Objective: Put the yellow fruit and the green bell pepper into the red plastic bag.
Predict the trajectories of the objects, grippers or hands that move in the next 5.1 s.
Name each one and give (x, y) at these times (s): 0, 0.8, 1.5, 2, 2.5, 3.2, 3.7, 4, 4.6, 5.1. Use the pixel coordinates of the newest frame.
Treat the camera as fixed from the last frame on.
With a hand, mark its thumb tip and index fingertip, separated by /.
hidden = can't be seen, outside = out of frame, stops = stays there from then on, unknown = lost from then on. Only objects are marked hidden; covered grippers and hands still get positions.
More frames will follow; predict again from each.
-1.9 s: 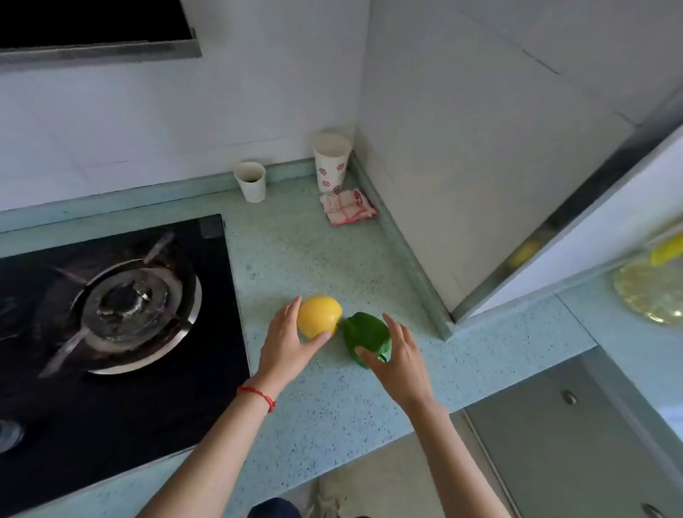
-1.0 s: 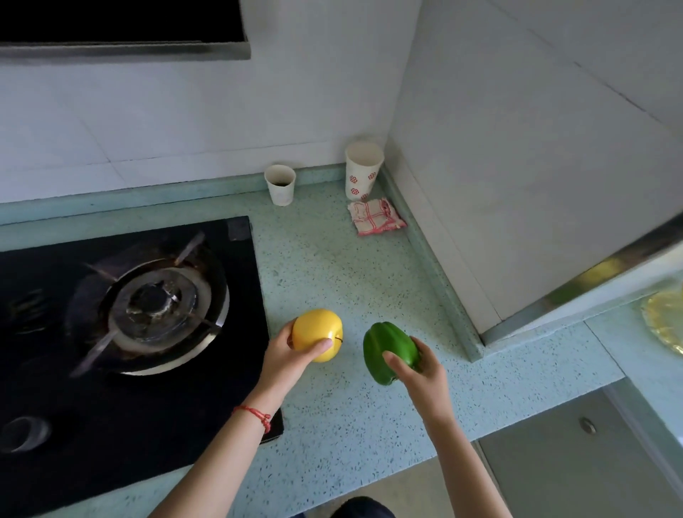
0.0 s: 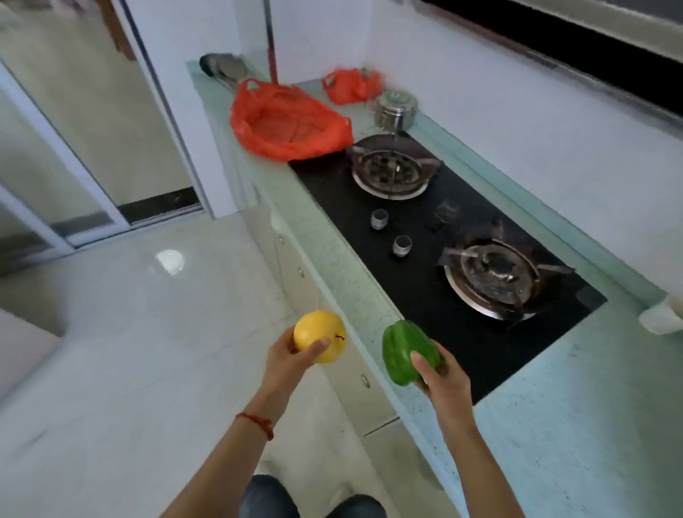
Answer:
yellow fruit: (320, 336) (88, 333) (104, 191) (117, 137) (182, 116) (255, 113) (290, 110) (294, 109) (290, 112) (287, 117)
green bell pepper: (410, 352) (200, 301) (185, 184) (181, 147) (223, 142) (281, 127) (306, 129) (311, 135) (306, 131) (304, 131)
left hand: (329, 340)/(317, 327) (81, 327)/(79, 326) (99, 178)/(100, 186) (109, 123)/(115, 133) (173, 103)/(182, 115) (253, 105)/(255, 105) (289, 101)/(289, 103) (295, 98)/(294, 106) (290, 94)/(297, 107) (276, 102)/(285, 99)
right hand: (409, 353)/(421, 337) (183, 298)/(198, 285) (172, 171)/(184, 168) (168, 135)/(181, 133) (213, 127)/(230, 133) (273, 113)/(286, 121) (301, 111)/(315, 127) (307, 115)/(322, 136) (304, 113)/(321, 134) (284, 116)/(301, 130)

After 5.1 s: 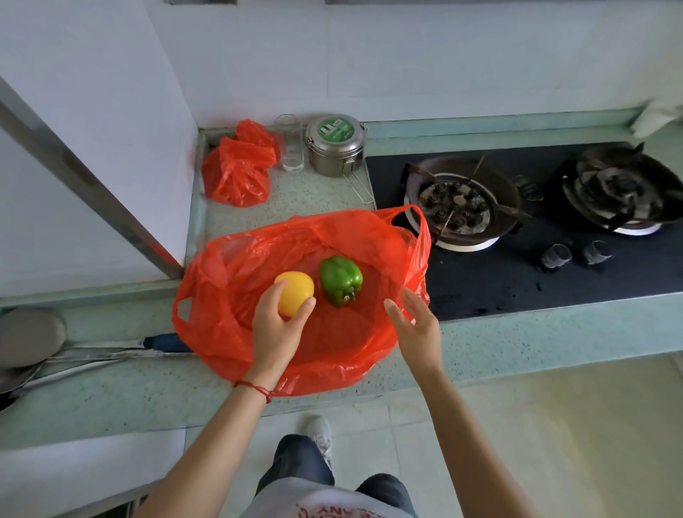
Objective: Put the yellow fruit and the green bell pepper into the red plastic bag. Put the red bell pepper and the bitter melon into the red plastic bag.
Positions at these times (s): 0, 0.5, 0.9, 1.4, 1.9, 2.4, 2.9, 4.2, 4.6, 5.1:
left hand: (312, 300)/(290, 281) (454, 392)/(429, 352) (580, 465)/(558, 415) outside outside outside outside outside outside outside
right hand: (385, 300)/(401, 285) (515, 421)/(539, 394) outside outside outside outside outside outside outside outside

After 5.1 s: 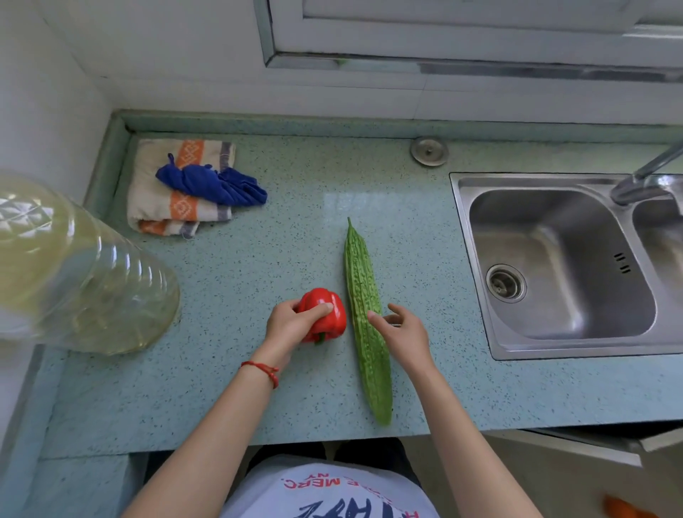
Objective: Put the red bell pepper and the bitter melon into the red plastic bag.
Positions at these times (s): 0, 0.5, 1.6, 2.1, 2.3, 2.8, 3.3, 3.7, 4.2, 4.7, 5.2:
red bell pepper: (321, 315) (293, 327) outside outside outside outside outside hidden hidden hidden hidden
bitter melon: (368, 323) (371, 328) outside outside outside outside outside hidden hidden hidden hidden
left hand: (336, 305)/(319, 302) (297, 318)/(288, 314) outside/(535, 487) outside outside outside outside unknown
right hand: (367, 310)/(388, 301) (359, 315)/(378, 332) outside outside outside outside outside unknown

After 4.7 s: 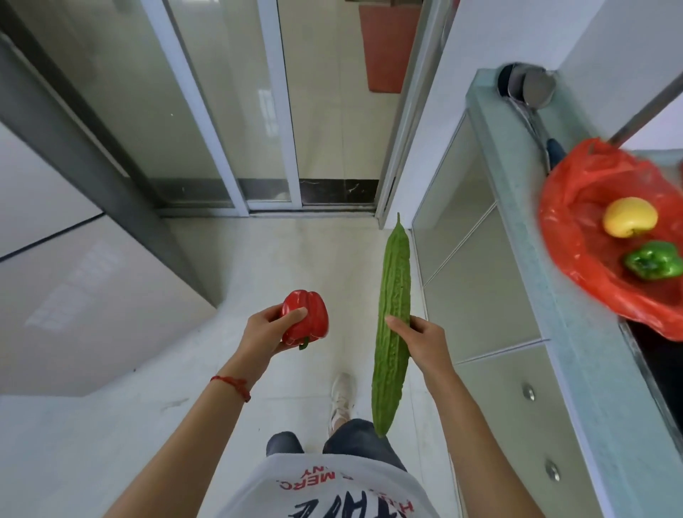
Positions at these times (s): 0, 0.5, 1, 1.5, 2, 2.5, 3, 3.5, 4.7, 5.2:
red bell pepper: (304, 317) (371, 231) (447, 200) (509, 212) (575, 204) (599, 162) (591, 146) (586, 151) (645, 227) (622, 258)
bitter melon: (393, 326) (424, 283) (469, 298) (508, 336) (579, 330) (599, 285) (571, 249) (551, 254) (547, 246) (547, 246)
left hand: (304, 312)/(302, 309) (374, 223)/(366, 222) (454, 193)/(447, 195) (520, 207)/(515, 211) (584, 197)/(581, 198) (608, 153)/(602, 158) (598, 138)/(595, 144) (593, 142)/(587, 148) (656, 230)/(660, 227) (641, 259)/(625, 258)
right hand: (385, 317)/(386, 325) (435, 238)/(434, 245) (494, 231)/(493, 238) (549, 263)/(542, 269) (638, 257)/(630, 266) (656, 202)/(654, 214) (624, 167)/(626, 186) (601, 181)/(612, 200) outside outside

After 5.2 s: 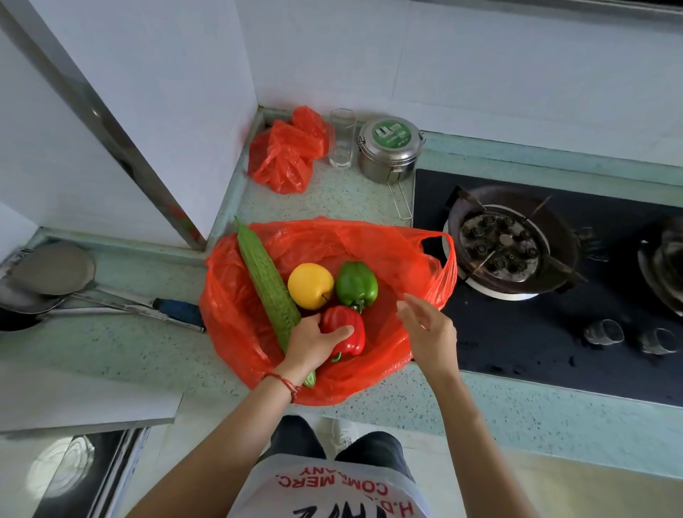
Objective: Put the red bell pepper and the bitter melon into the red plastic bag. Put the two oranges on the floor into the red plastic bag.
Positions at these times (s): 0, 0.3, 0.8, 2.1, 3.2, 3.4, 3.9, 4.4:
left hand: (352, 323)/(340, 320) (345, 317)/(325, 303) (345, 335)/(337, 308) outside outside outside unknown
right hand: (400, 301)/(402, 290) (403, 307)/(403, 296) (399, 348)/(411, 330) outside unknown

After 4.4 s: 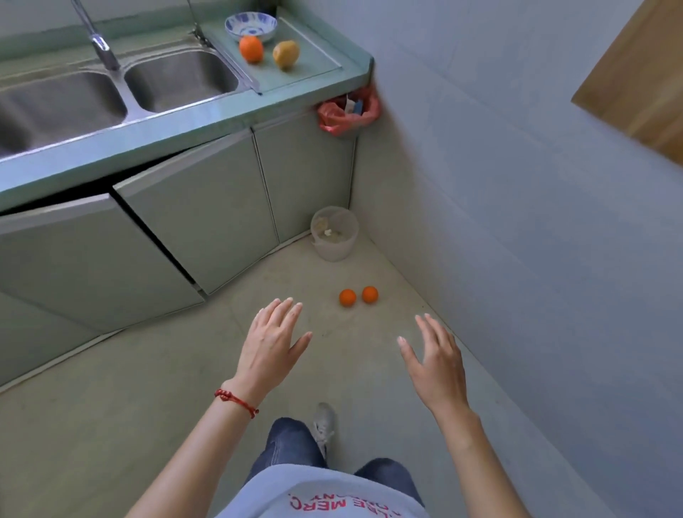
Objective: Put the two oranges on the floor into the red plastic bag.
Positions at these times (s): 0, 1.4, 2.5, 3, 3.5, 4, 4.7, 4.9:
orange: (347, 298) (347, 298) (347, 295) (344, 281) (344, 247) (347, 201) (298, 173) (278, 169)
orange: (369, 295) (369, 295) (367, 293) (372, 283) (381, 251) (390, 205) (360, 164) (340, 152)
left hand: (309, 334)/(294, 318) (352, 259)/(342, 260) (351, 292)/(342, 291) (346, 278)/(337, 279) (345, 244)/(334, 245) (348, 198)/(338, 199) (299, 170)/(289, 171) (278, 167)/(267, 169)
right hand: (400, 339)/(417, 315) (377, 261)/(382, 258) (364, 288)/(372, 288) (370, 279)/(375, 278) (380, 248)/(384, 246) (390, 200)/(394, 202) (361, 159)/(364, 162) (341, 146)/(342, 149)

